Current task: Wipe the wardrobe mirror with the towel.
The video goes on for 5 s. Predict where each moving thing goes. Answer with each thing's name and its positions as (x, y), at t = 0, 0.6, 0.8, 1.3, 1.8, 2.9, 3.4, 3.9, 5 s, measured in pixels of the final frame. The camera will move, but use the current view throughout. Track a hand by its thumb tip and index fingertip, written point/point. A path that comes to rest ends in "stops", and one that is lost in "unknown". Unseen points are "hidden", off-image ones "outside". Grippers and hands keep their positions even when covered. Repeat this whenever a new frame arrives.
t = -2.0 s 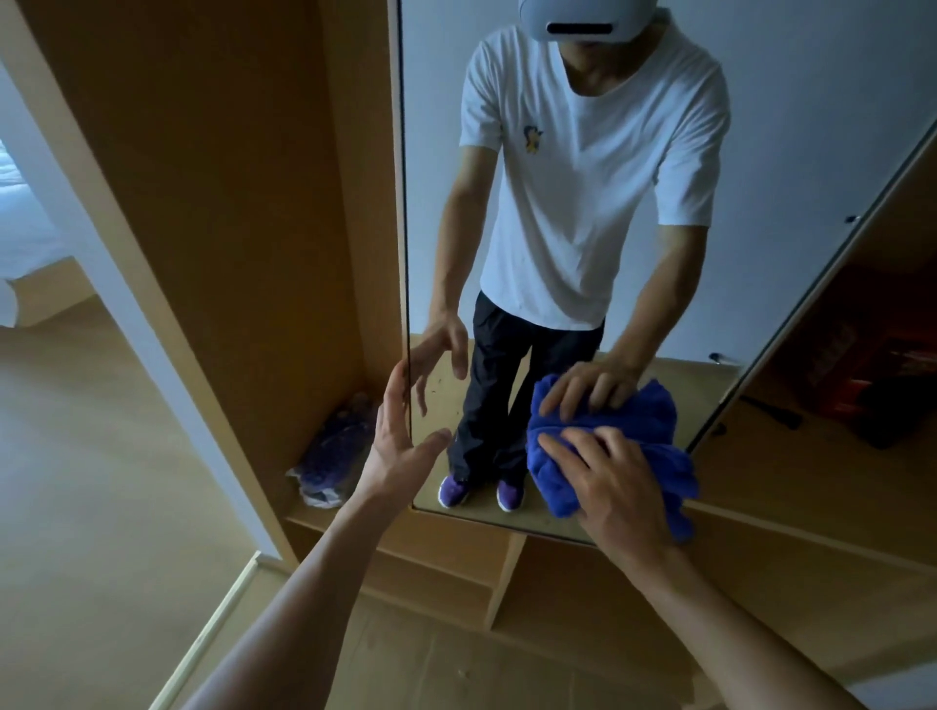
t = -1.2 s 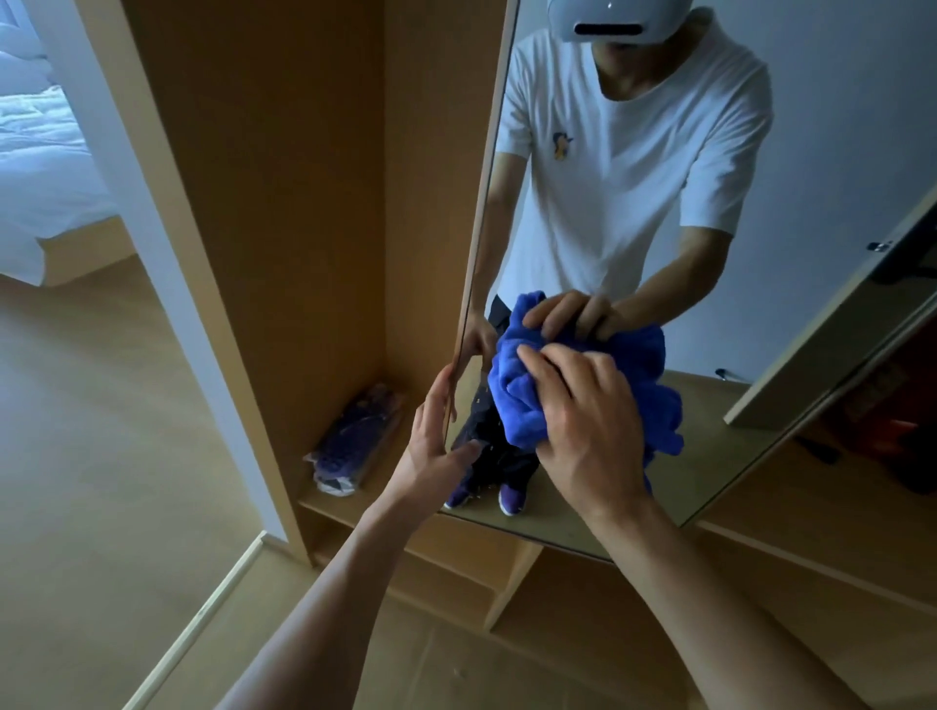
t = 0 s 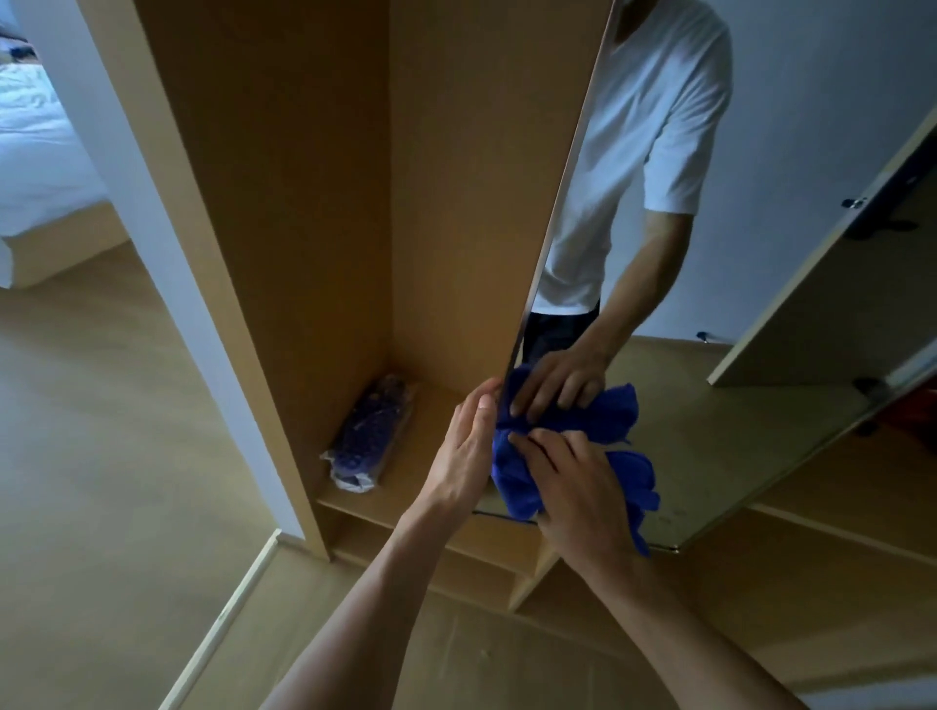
blue towel: (568, 480) (595, 503) (587, 495) (609, 485) (584, 448) (566, 432) (577, 436) (566, 426) (553, 462)
left hand: (483, 393)/(498, 377) (498, 448)/(500, 414) (502, 446)/(499, 405) (526, 491)/(501, 402) (505, 437)/(498, 390) (500, 457)/(514, 438) unknown
right hand: (528, 491)/(522, 437) (561, 507)/(570, 460) (581, 499)/(567, 452) (602, 487)/(590, 461) (566, 450)/(553, 429) (555, 427)/(538, 421) (564, 407)/(569, 411) (547, 388)/(563, 394) (530, 423)/(541, 433)

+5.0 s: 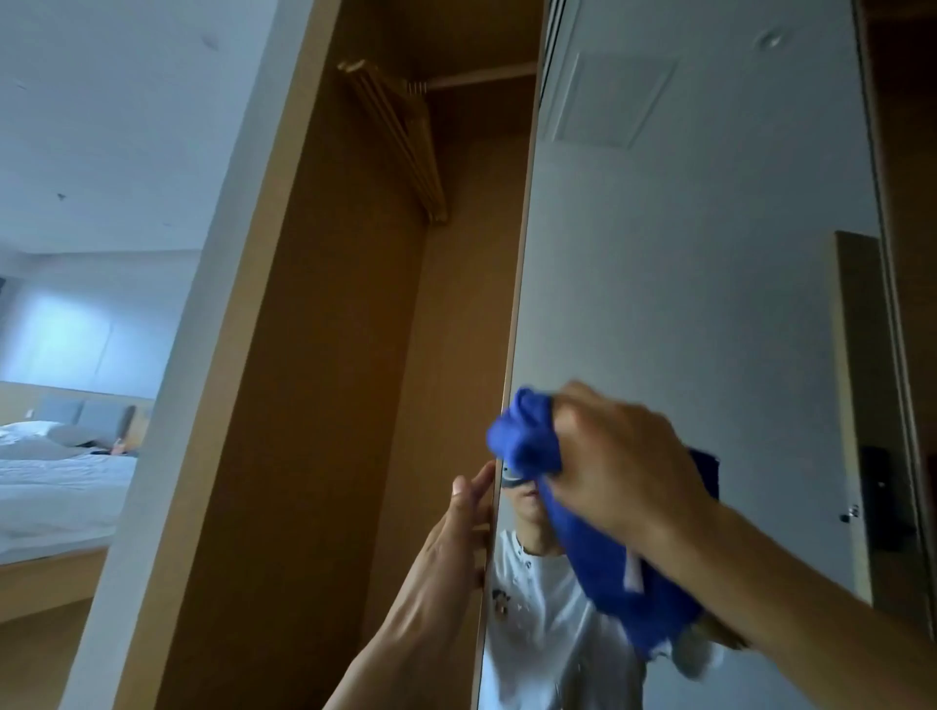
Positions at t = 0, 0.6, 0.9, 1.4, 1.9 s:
blue towel: (583, 505) (590, 557) (632, 631) (586, 519) (566, 639)
left hand: (462, 461)/(509, 460) (471, 482)/(503, 467) (475, 522)/(496, 495) (470, 593)/(490, 553) (452, 597)/(507, 585)
right hand: (540, 445)/(553, 436) (556, 522)/(551, 501) (616, 624)/(589, 560) (586, 530)/(559, 499) (566, 643)/(531, 595)

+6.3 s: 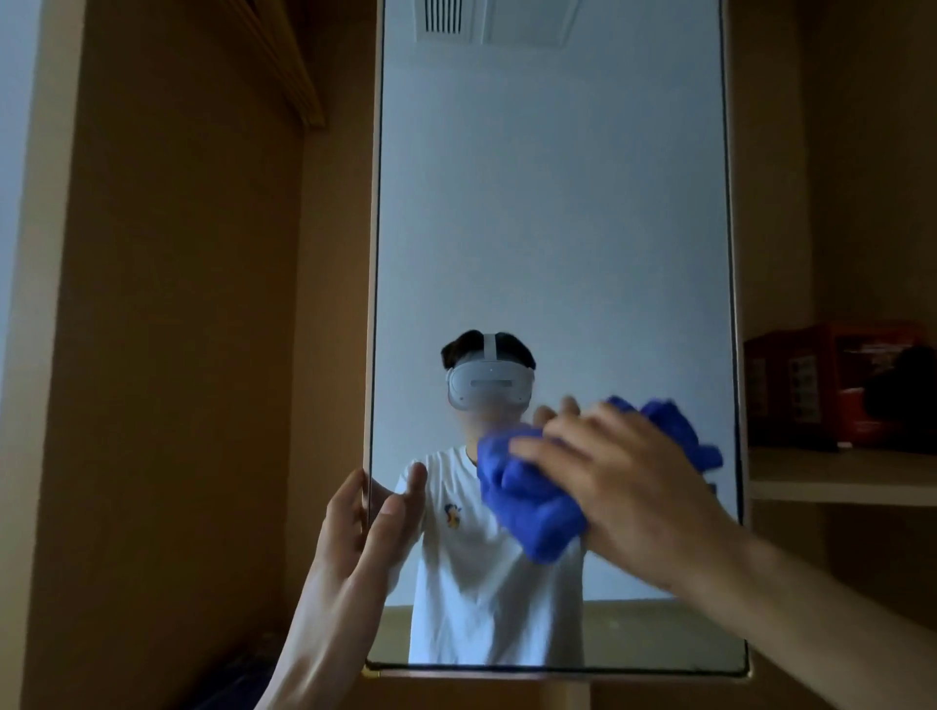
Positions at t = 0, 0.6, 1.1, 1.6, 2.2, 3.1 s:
blue towel: (571, 480) (577, 382) (573, 441) (563, 536) (580, 522) (615, 447)
left hand: (403, 487)/(391, 465) (403, 499)/(368, 457) (409, 497)/(367, 457) (408, 507)/(370, 460) (411, 511)/(369, 457) (415, 515)/(363, 456)
right hand: (583, 492)/(528, 456) (576, 391)/(550, 355) (581, 457)/(540, 413) (571, 546)/(521, 507) (597, 545)/(542, 494) (615, 450)/(597, 423)

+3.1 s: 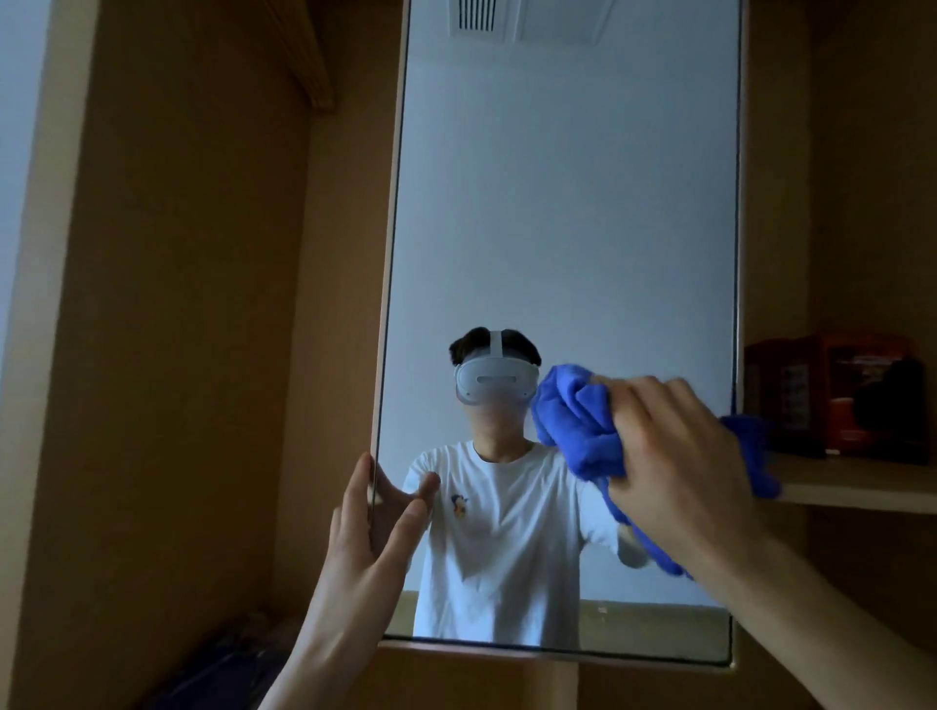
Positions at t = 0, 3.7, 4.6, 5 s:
blue towel: (615, 442) (578, 554) (669, 502) (670, 637)
left hand: (418, 499)/(366, 440) (440, 501)/(395, 471) (432, 581)/(366, 504) (448, 601)/(370, 517)
right hand: (615, 445)/(598, 418) (572, 562)/(535, 516) (671, 495)/(643, 469) (651, 644)/(633, 589)

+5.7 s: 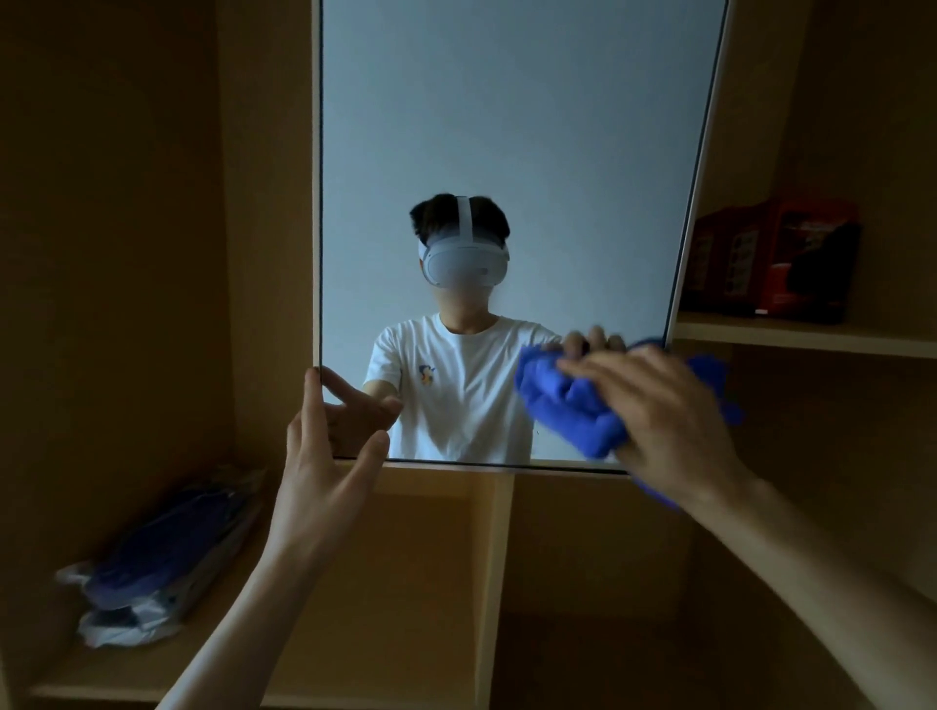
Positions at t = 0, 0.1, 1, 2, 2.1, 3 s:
blue towel: (603, 407) (612, 341) (554, 479) (456, 479) (438, 459) (362, 442)
left hand: (381, 432)/(310, 363) (380, 433)/(309, 364) (372, 452)/(312, 374) (335, 475)/(311, 396) (336, 473)/(313, 395) (246, 411)/(318, 404)
right hand: (593, 407)/(574, 361) (613, 341)/(589, 306) (531, 492)/(517, 449) (443, 497)/(415, 457) (431, 480)/(401, 438) (342, 450)/(326, 415)

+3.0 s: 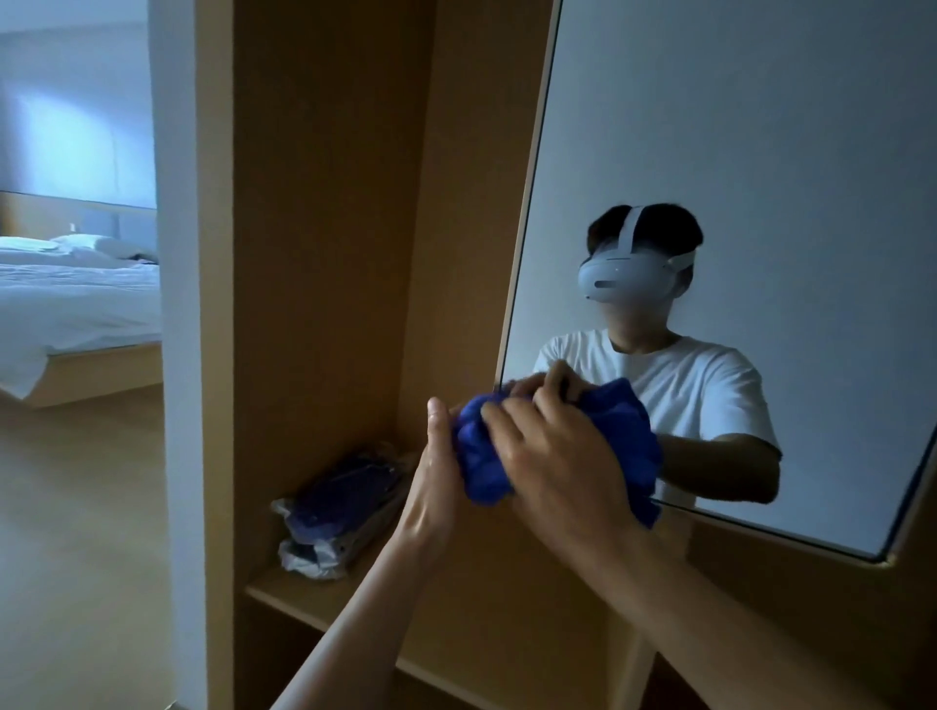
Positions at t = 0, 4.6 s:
blue towel: (534, 451) outside
left hand: (436, 402)/(492, 405) outside
right hand: (515, 454)/(502, 418) outside

